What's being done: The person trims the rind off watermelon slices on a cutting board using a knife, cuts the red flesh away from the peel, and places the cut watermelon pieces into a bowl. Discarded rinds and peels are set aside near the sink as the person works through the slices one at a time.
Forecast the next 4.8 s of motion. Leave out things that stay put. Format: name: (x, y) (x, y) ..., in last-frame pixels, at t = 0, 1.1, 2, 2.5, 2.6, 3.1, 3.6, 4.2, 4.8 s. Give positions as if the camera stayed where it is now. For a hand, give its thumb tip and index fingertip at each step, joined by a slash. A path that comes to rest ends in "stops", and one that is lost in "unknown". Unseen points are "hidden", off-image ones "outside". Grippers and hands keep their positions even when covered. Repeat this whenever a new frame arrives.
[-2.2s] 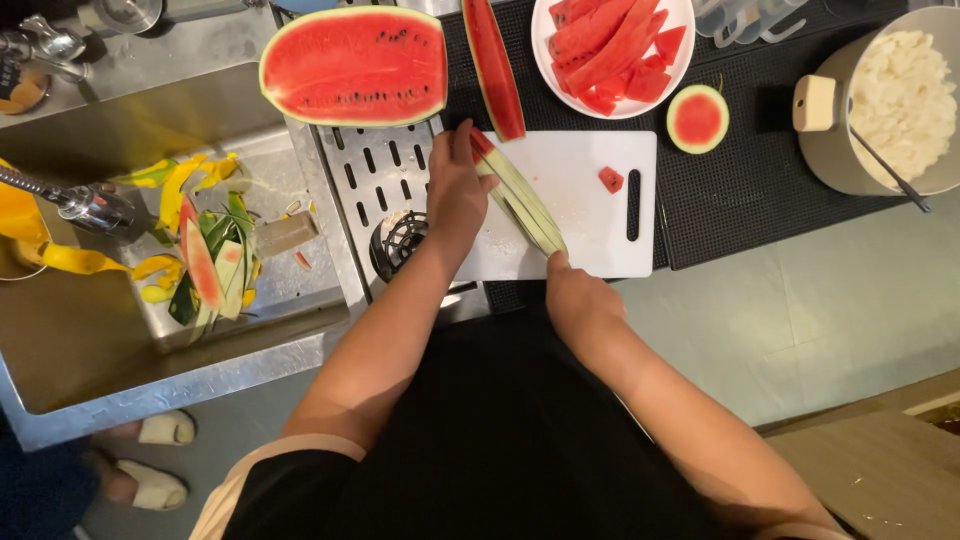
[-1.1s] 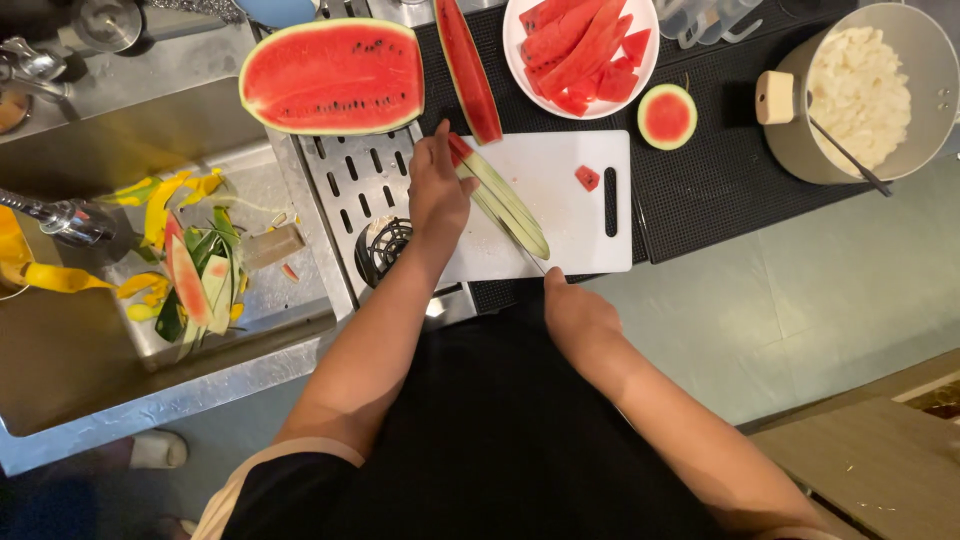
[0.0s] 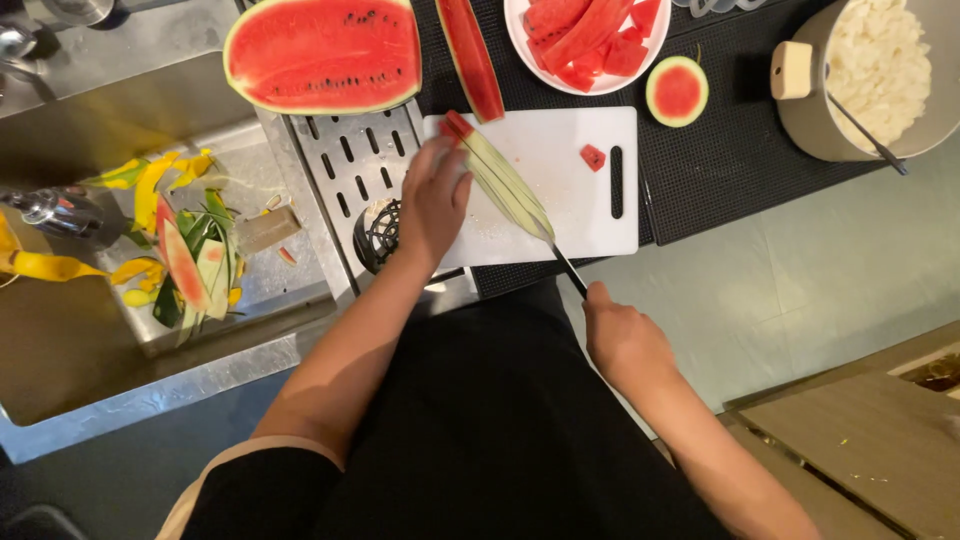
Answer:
black-handled kitchen knife: (561, 258) (539, 238) (526, 226) (536, 250) (540, 255) (596, 309) (594, 170) (600, 180) (600, 180)
pale green sliced watermelon rind: (502, 179) (502, 183) (493, 177) (491, 177) (493, 177) (497, 173) (516, 177) (527, 186) (533, 188)
left hand: (465, 174)/(454, 132) (491, 212)/(491, 186) (490, 205)/(489, 183) (501, 216)/(486, 185) (500, 216)/(487, 184) (498, 208)/(486, 179) (460, 144)/(483, 118) (477, 220)/(466, 185) (497, 232)/(500, 233)
right hand: (590, 308)/(601, 310) (576, 284)/(573, 271) (556, 270)/(556, 267) (567, 293)/(569, 289) (573, 300)/(574, 293) (620, 350)/(632, 351) (618, 224)/(622, 193) (530, 269)/(526, 263) (506, 245)/(509, 239)

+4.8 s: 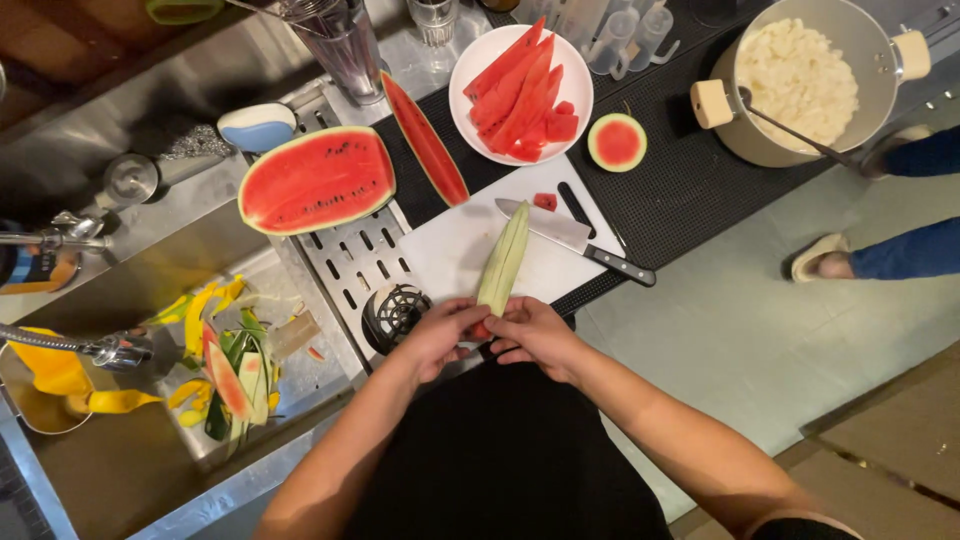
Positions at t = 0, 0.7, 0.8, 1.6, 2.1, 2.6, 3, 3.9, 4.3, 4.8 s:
pale green sliced watermelon rind: (502, 267) (493, 262) (493, 262) (502, 260) (487, 257) (484, 259) (480, 259) stops
left hand: (483, 311)/(488, 312) (499, 330)/(500, 304) (500, 321)/(489, 305) (494, 321)/(490, 302) (486, 307)/(480, 289) (474, 287)/(462, 273) (469, 276)/(468, 267) (459, 272)/(451, 260) stops
right hand: (490, 320)/(495, 314) (501, 320)/(506, 311) (501, 316)/(507, 307) (495, 306)/(491, 292) (496, 308)/(497, 295) (503, 277)/(501, 264) (507, 265)/(501, 259) (512, 244)/(498, 247) stops

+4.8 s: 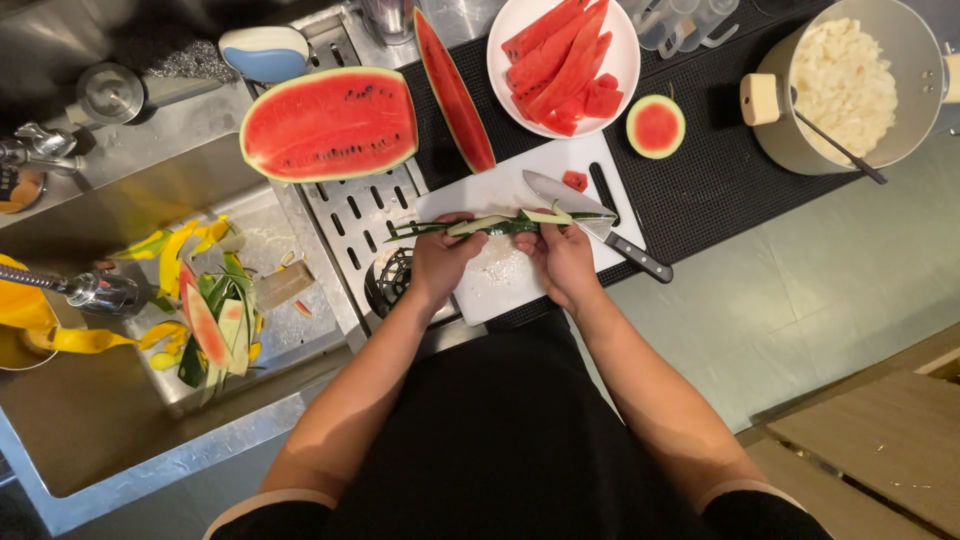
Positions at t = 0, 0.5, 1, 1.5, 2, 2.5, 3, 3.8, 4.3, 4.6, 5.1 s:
pale green sliced watermelon rind: (502, 224) (501, 224) (502, 226) (502, 227) (502, 225) (501, 222) (503, 205) (550, 139) (538, 120) (516, 193) (511, 217)
left hand: (482, 236)/(475, 218) (483, 236)/(476, 218) (485, 238)/(477, 220) (484, 237)/(476, 218) (484, 237)/(475, 218) (483, 234)/(476, 218) (484, 215)/(481, 206) (505, 139)/(511, 121) (503, 167)/(496, 148) (511, 220)/(498, 215) (502, 249)/(482, 254)
right hand: (544, 217)/(529, 212) (544, 216)/(529, 211) (546, 220)/(538, 215) (544, 221)/(535, 215) (545, 219)/(532, 214) (540, 218)/(529, 213) (550, 201)/(527, 204) (611, 128)/(593, 125) (582, 175)/(585, 155) (538, 223)/(549, 200) (526, 266)/(535, 228)

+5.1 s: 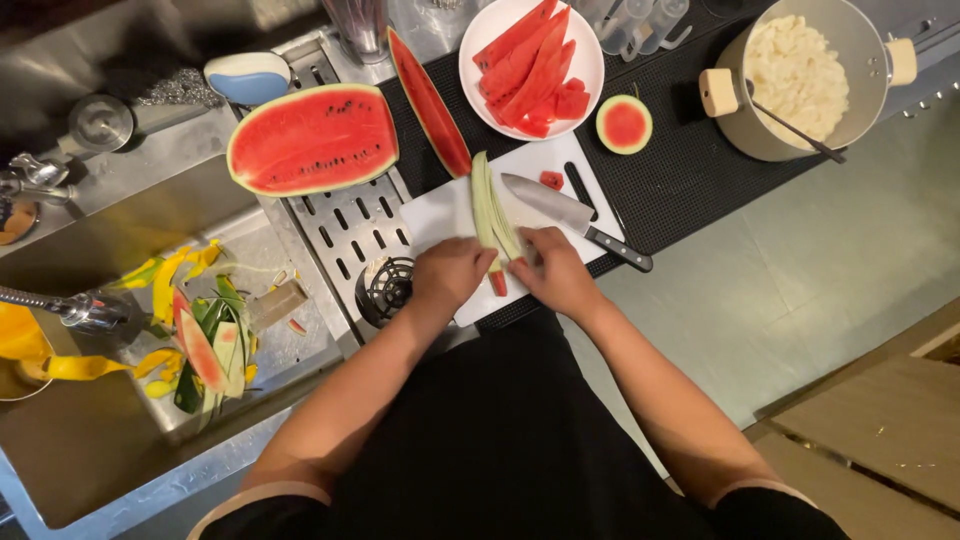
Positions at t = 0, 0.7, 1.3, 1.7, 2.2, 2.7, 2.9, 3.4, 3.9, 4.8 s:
black-handled kitchen knife: (574, 220) (589, 233) (621, 238) (578, 253) (555, 255) (548, 250) (536, 237) (528, 238) (482, 247) (515, 240)
pale green sliced watermelon rind: (494, 219) (505, 260) (525, 244) (504, 251) (481, 266) (480, 265) (474, 266) (344, 288) (210, 358) (210, 358)
pair of red watermelon tips: hidden hidden hidden hidden hidden hidden hidden (518, 227) (494, 230) (446, 232)
left hand: (489, 255)/(471, 261) (489, 254)/(500, 243) (496, 259)/(486, 258) (509, 261)/(502, 265) (512, 250)/(504, 262) (528, 246)/(516, 262) (511, 250)/(504, 267) (339, 306)/(335, 302) (355, 280)/(331, 273) (462, 220)/(457, 215)
right hand: (513, 268)/(519, 232) (602, 269)/(605, 246) (590, 292)/(595, 287) (556, 300)/(565, 294) (544, 302)/(549, 301) (538, 291)/(546, 295) (538, 277)/(545, 284) (540, 273)/(545, 270) (526, 277)/(540, 258) (542, 274)/(560, 258)

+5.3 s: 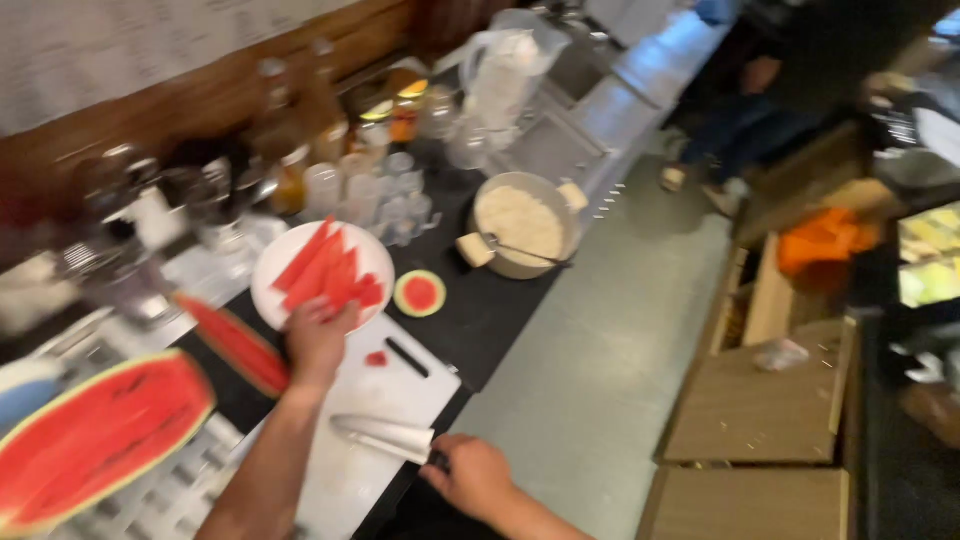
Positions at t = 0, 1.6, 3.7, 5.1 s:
black-handled kitchen knife: (402, 442) hidden (418, 409) (463, 401)
long thin watermelon wedge: (235, 345) (235, 345) (235, 345) (323, 341)
small seeded watermelon chunk: (375, 359) (375, 359) (375, 359) (432, 339)
right hand: (424, 475)/(434, 454) (432, 397)/(436, 400) (449, 435)/(453, 413) (435, 329)/(431, 332)

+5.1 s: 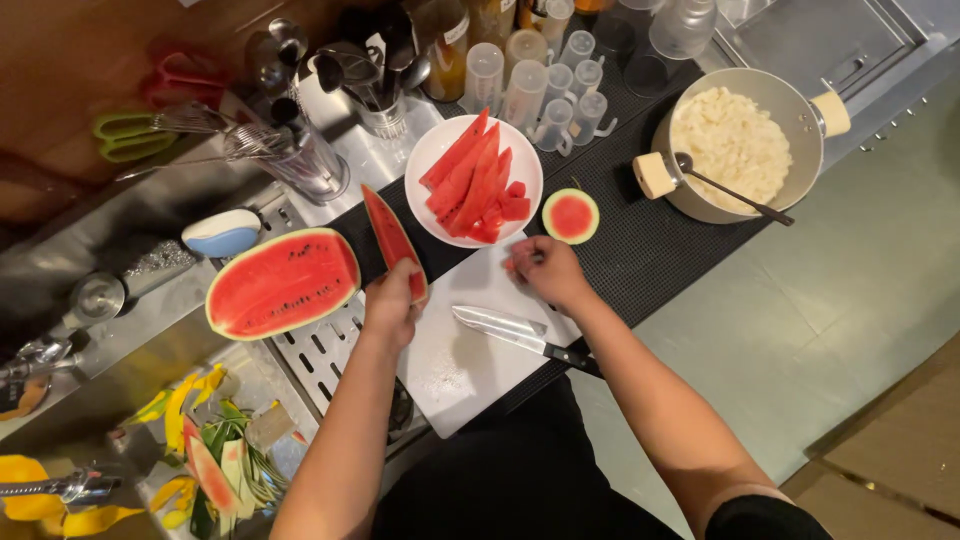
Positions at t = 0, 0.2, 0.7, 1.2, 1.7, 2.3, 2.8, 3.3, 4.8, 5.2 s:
black-handled kitchen knife: (528, 336) (528, 336) (526, 345) (532, 366) (453, 372) (444, 375) (448, 372) (437, 384) stops
long thin watermelon wedge: (394, 245) (404, 281) (381, 359) (455, 352) (447, 357) (452, 351) (452, 350) (465, 341) (464, 348) (474, 351)
small seeded watermelon chunk: (511, 266) (511, 203) hidden hidden hidden hidden hidden hidden hidden hidden
left hand: (414, 263)/(416, 268) (418, 317)/(421, 310) (382, 419)/(387, 383) (439, 400)/(442, 367) (405, 403)/(393, 377) (423, 394)/(407, 375) (421, 396)/(408, 374) (432, 394)/(420, 377) (422, 394)/(415, 389) (394, 395)/(398, 383)
right hand: (518, 255)/(513, 255) (501, 241)/(513, 209) (561, 386)/(562, 358) (541, 416)/(561, 400) (462, 420)/(472, 400) (463, 424)/(469, 405) (465, 427)/(473, 409) (450, 426)/(456, 411) (468, 416)/(469, 402) (443, 421)/(439, 388)

